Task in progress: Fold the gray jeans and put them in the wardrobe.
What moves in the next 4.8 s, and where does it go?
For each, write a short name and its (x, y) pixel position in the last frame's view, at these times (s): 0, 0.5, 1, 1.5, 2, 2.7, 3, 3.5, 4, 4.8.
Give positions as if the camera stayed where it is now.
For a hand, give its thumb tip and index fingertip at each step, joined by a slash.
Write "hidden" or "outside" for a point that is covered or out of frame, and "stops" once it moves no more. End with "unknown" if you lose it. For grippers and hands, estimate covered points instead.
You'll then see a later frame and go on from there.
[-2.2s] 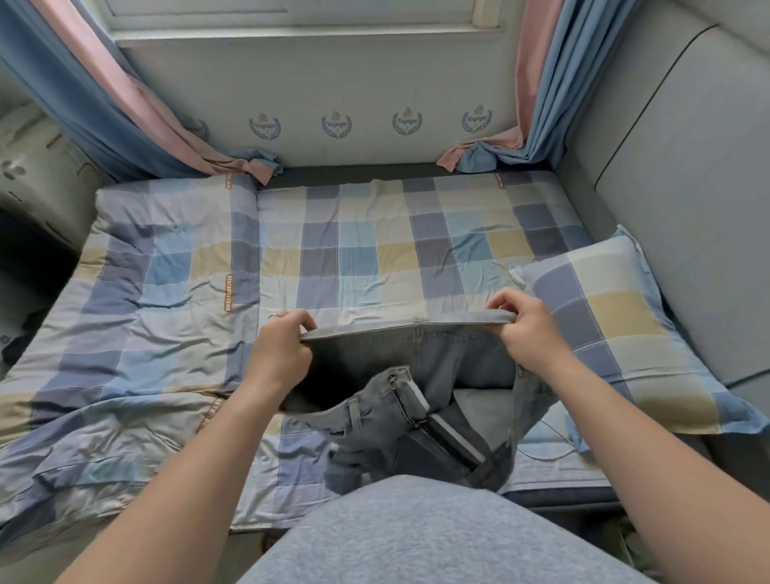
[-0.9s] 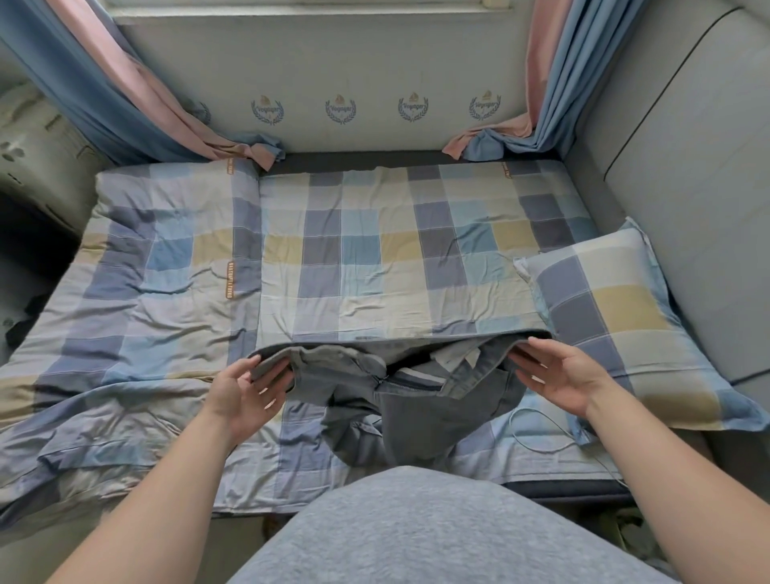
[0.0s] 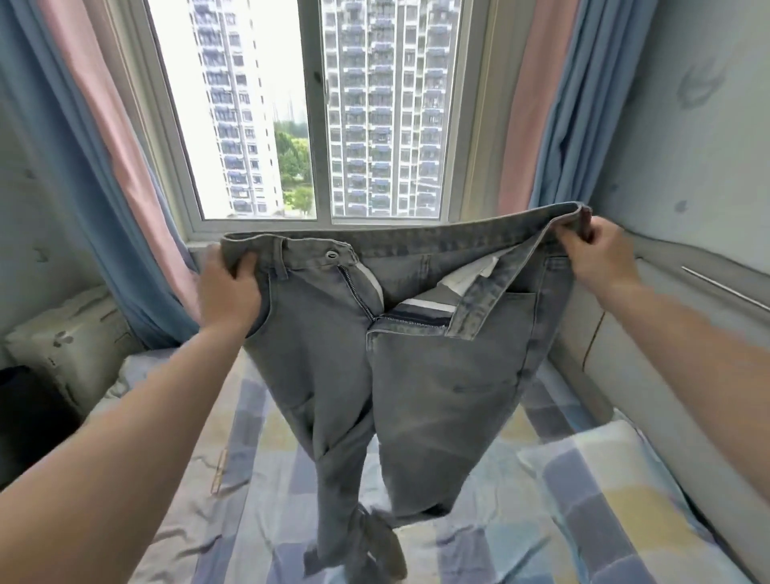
gray jeans: (397, 361) (377, 232) (386, 199) (375, 158) (402, 134) (190, 120) (78, 88) outside hidden outside
left hand: (247, 251)/(239, 252) (186, 31)/(176, 38) outside outside outside outside outside outside unknown
right hand: (552, 220)/(567, 247) (573, 12)/(596, 44) outside outside outside outside outside unknown

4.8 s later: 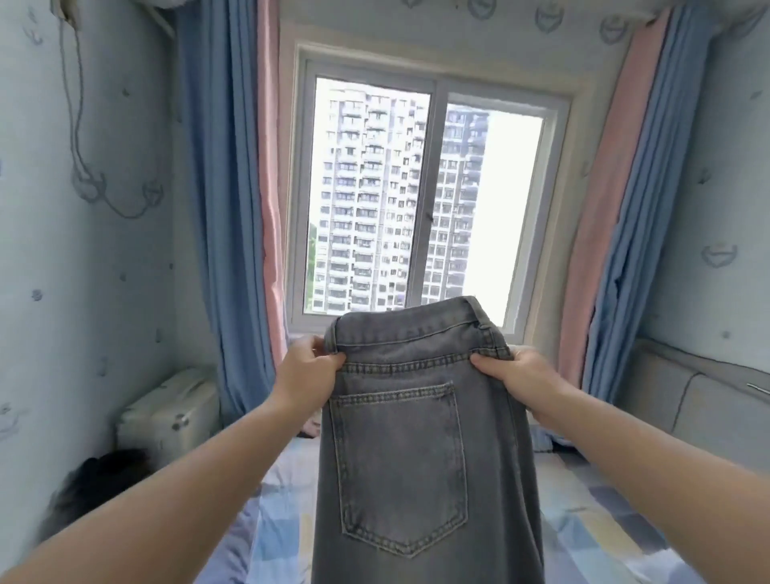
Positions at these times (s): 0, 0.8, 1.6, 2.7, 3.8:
gray jeans: (427, 452) outside outside outside outside
left hand: (341, 349)/(341, 350) (293, 550)/(277, 551) outside outside outside
right hand: (468, 357)/(469, 364) (352, 530)/(365, 520) outside outside outside

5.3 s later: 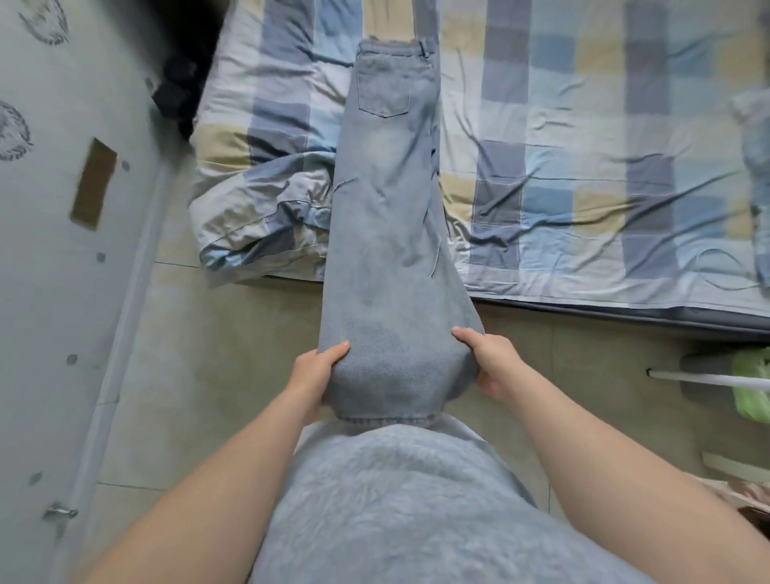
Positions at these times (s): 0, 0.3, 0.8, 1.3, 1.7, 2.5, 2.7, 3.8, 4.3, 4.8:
gray jeans: (387, 235) (397, 302) (404, 289) (395, 173) (397, 140) (401, 166) (399, 160) (397, 156) (399, 172) (397, 172)
left hand: (351, 345)/(348, 351) (355, 432)/(353, 438) (347, 389)/(342, 388) (351, 177)/(346, 183) (348, 96)/(351, 95) (386, 145)/(373, 124) (380, 183)/(355, 161) (367, 223)/(365, 225) (363, 240)/(358, 244) (354, 237)/(353, 244)
right hand: (448, 331)/(453, 337) (452, 428)/(457, 425) (469, 381)/(480, 371) (461, 205)/(460, 193) (450, 108)/(450, 95) (416, 151)/(427, 138) (414, 183)/(429, 169) (426, 219)/(427, 226) (432, 242)/(434, 246) (445, 231)/(457, 231)

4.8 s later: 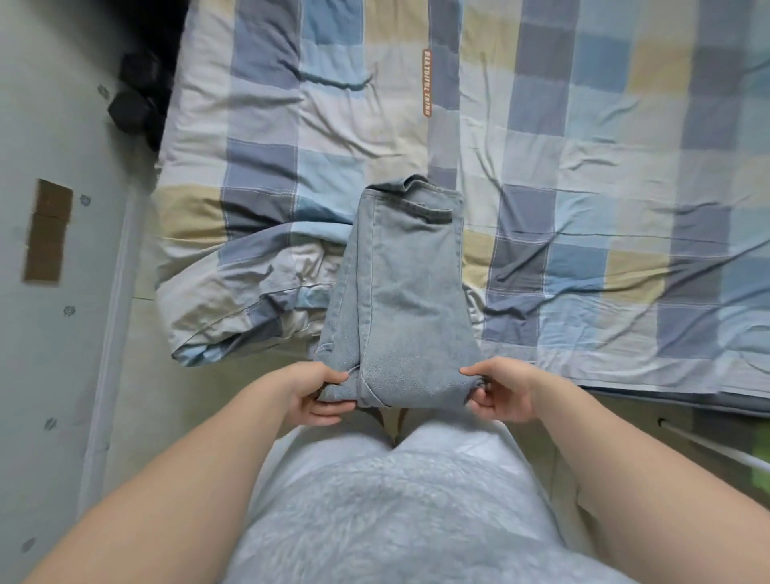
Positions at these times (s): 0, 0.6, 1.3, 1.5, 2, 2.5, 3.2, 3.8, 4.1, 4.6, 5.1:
gray jeans: (403, 301) (422, 203) (409, 219) (414, 218) (415, 221) (403, 308) (479, 421) outside outside outside outside
left hand: (349, 381)/(347, 382) (365, 162)/(376, 170) (412, 209)/(405, 182) (416, 209)/(396, 172) (400, 211)/(358, 192) (385, 287)/(353, 286) (462, 368)/(423, 340) outside outside outside outside
right hand: (459, 376)/(475, 381) (489, 198)/(498, 192) (429, 211)/(451, 195) (430, 211)/(462, 197) (441, 221)/(439, 225) (432, 301)/(426, 317) (519, 437)/(519, 425) outside outside outside outside

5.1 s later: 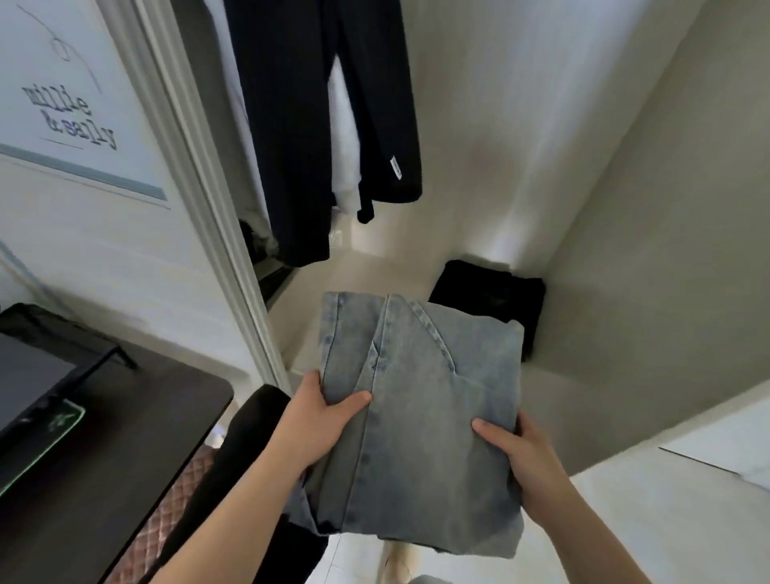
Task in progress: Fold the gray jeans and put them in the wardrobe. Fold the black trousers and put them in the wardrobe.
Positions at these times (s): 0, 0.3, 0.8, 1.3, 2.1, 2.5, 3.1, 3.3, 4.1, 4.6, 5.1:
gray jeans: (419, 421) (419, 368) (371, 346) (364, 323) (368, 317) (382, 286) (388, 275) (383, 289) stops
left hand: (369, 391)/(343, 376) (380, 346)/(355, 342) (339, 336)/(315, 335) (350, 352)/(339, 331) (334, 369)/(348, 338) (352, 324)/(364, 297) (363, 322)/(363, 289) (369, 339)/(362, 310) (398, 464)/(375, 432) outside outside
right hand: (470, 431)/(476, 407) (455, 371)/(463, 358) (396, 350)/(402, 343) (367, 376)/(377, 339) (362, 370)/(370, 335) (375, 324)/(385, 298) (384, 332)/(396, 300) (389, 345)/(396, 318) (408, 458)/(404, 419) outside/(366, 549) outside

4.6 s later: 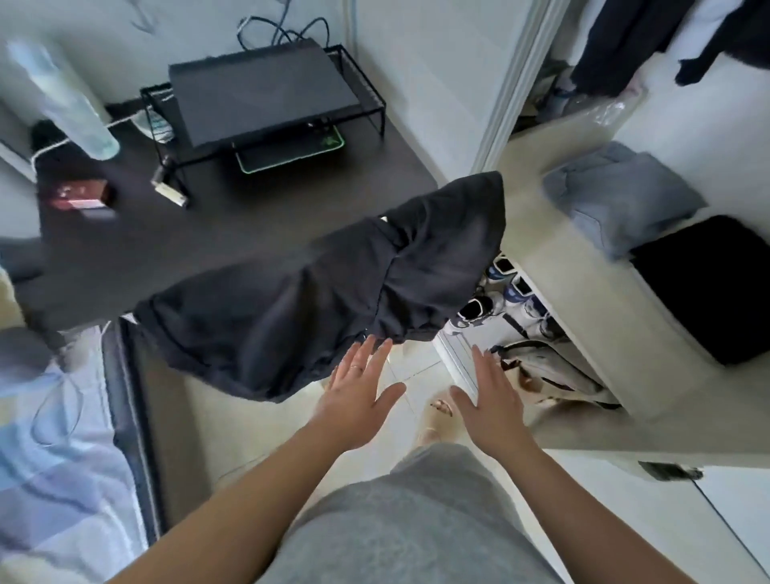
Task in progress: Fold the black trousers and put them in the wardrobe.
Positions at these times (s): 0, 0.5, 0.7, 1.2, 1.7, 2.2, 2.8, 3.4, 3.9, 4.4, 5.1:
black garment with short sleeves: (277, 319) (277, 319) (307, 309) (313, 344) (315, 325) (40, 218) hidden hidden hidden hidden outside
left hand: (400, 382)/(386, 337) (232, 360)/(183, 359) (206, 335)/(198, 343) (160, 387)/(202, 408) (111, 342)/(140, 339) unknown
right hand: (453, 383)/(475, 345) (390, 321)/(403, 272) (386, 282)/(406, 227) (376, 272)/(371, 244) (362, 221)/(360, 218) unknown

